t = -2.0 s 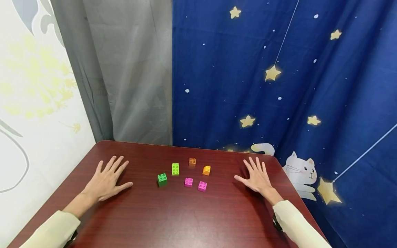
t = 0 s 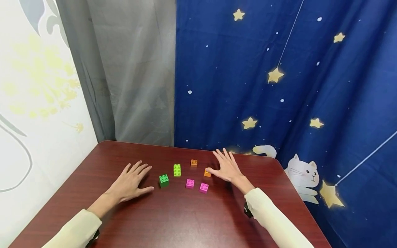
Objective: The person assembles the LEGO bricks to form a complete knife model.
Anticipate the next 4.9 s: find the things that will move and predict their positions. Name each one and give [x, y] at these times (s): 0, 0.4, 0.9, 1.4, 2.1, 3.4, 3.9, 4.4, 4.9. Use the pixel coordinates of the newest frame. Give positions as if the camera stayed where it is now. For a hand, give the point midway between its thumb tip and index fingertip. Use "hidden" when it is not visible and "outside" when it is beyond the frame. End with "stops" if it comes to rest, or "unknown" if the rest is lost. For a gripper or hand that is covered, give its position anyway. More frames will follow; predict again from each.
left hand: [149, 178] [153, 179] [157, 180] [159, 182] [159, 182] [159, 180] [158, 179] [160, 180] [162, 180]
right hand: [206, 161] [199, 162] [190, 165] [183, 168] [174, 171] [174, 170] [174, 169] [173, 172] [172, 175]

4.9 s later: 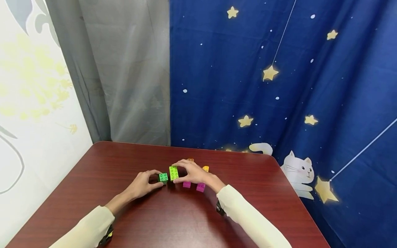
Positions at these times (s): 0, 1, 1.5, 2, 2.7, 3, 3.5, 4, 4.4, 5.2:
dark green LEGO brick: [163, 178] [162, 176] [161, 175] [162, 175] [162, 176] [162, 176] [163, 177] [163, 177] [164, 179] [165, 187]
long lime green LEGO brick: [174, 173] [170, 173] [169, 173] [169, 173] [169, 174] [168, 173] [169, 175] [169, 174] [169, 177] [167, 181]
right hand: [169, 174] [165, 174] [164, 175] [165, 175] [165, 175] [164, 175] [164, 176] [164, 176] [164, 178] [163, 182]

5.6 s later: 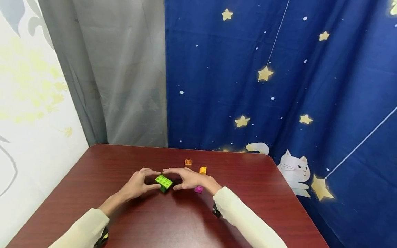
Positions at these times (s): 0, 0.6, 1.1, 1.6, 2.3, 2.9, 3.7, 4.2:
right hand: [165, 182] [176, 178] [186, 178] [193, 175] [191, 166] [185, 161] [183, 163] [181, 164]

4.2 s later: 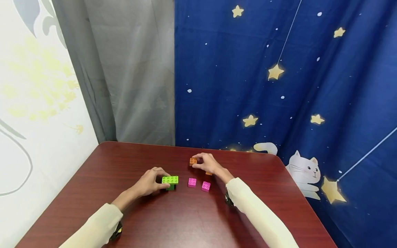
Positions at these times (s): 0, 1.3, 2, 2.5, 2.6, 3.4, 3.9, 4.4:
orange-brown square LEGO brick: [194, 162] [176, 174] [171, 177] stops
right hand: [189, 162] [171, 176] [166, 179] stops

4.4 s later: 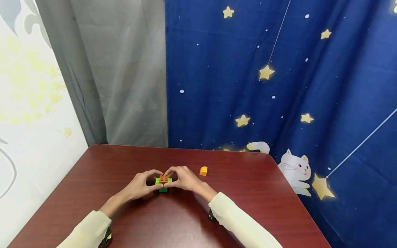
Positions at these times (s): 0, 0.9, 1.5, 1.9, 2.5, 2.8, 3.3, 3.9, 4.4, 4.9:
pink square LEGO brick: [199, 189] [199, 189] [199, 189] [199, 189] [199, 189] [199, 189] [199, 189] [200, 186] [200, 184] [197, 178]
right hand: [160, 182] [160, 182] [166, 180] [173, 179] [184, 177] [187, 180] [192, 185] [195, 189] [195, 187] [192, 181]

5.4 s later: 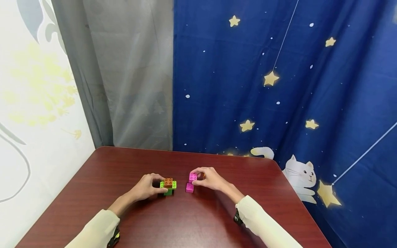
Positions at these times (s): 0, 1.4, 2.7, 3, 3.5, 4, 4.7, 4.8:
pink square LEGO brick: [193, 178] [170, 175] [168, 180] stops
right hand: [188, 179] [165, 178] [163, 182] stops

